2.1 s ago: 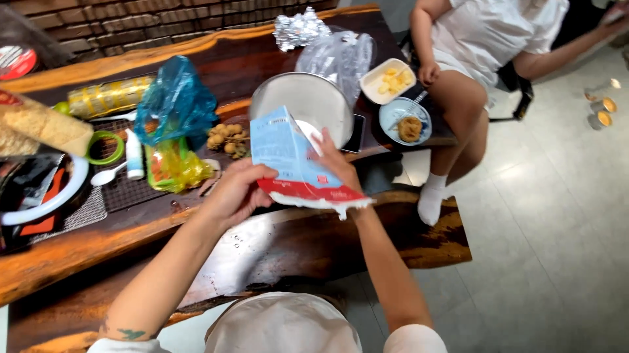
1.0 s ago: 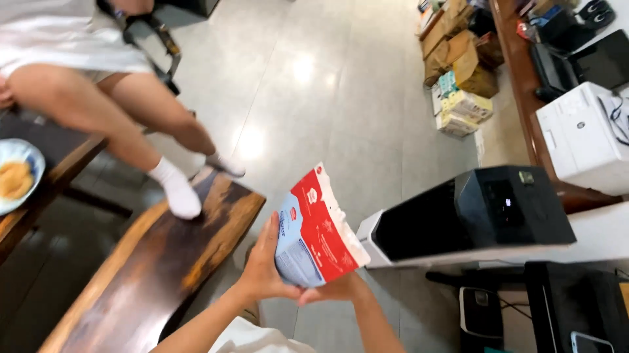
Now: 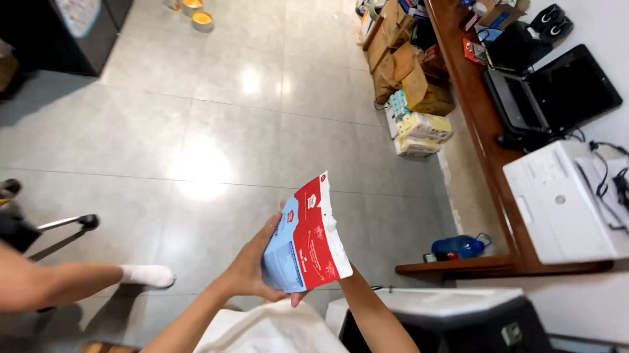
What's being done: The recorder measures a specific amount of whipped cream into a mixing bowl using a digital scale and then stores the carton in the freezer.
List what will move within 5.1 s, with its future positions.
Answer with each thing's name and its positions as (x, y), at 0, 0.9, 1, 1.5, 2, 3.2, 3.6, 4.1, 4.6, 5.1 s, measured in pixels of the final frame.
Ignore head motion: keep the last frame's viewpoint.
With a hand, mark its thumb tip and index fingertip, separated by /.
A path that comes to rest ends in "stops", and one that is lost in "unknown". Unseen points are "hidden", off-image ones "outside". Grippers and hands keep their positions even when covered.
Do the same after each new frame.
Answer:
blue and red whipping cream carton: (303, 238) (284, 44) (287, 32) (294, 17) outside (266, 16) outside outside outside outside
left hand: (286, 297)/(282, 213) (286, 81)/(273, 34) (292, 70)/(274, 25) (312, 38)/(275, 6) (284, 31)/outside (273, 54)/(247, 9) (274, 30)/outside outside (280, 19)/outside outside
right hand: (292, 303)/(309, 216) (285, 68)/(288, 7) (294, 56)/outside outside outside outside outside outside outside outside

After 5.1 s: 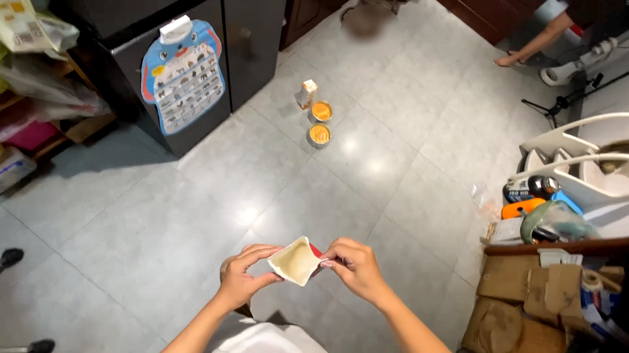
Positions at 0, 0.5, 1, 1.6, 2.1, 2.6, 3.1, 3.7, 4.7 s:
blue and red whipping cream carton: (295, 262) (295, 161) (286, 152) (278, 188) (286, 191) (287, 191) (288, 194) (291, 190) (290, 162)
dark freezer door with animal poster: (185, 88) (185, 88) (185, 88) (185, 88) (185, 88) (185, 88) (185, 88) (185, 88) (138, 165)
left hand: (283, 286)/(282, 258) (288, 162)/(290, 158) (281, 158)/(282, 156) (275, 187)/(276, 188) (284, 192)/(286, 193) (286, 196)/(287, 195) (287, 200)/(288, 198) (290, 198)/(289, 197) (155, 78)/(141, 81)
right hand: (326, 267)/(325, 265) (309, 165)/(309, 163) (291, 150)/(291, 148) (281, 185)/(283, 186) (287, 194)/(291, 196) (292, 192)/(292, 193) (294, 194)/(291, 194) (295, 193)/(295, 190) (295, 169)/(310, 145)

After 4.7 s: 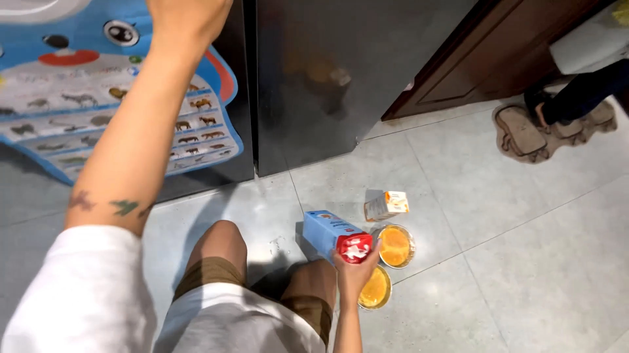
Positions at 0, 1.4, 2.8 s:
blue and red whipping cream carton: (336, 238) (359, 217) (433, 155)
dark freezer door with animal poster: (118, 108) (120, 171) (120, 171)
clear plastic freezer drawer: hidden (287, 67) (353, 160)
right hand: (333, 254)/(378, 241) (363, 232)/(413, 218) (422, 188)/(509, 168)

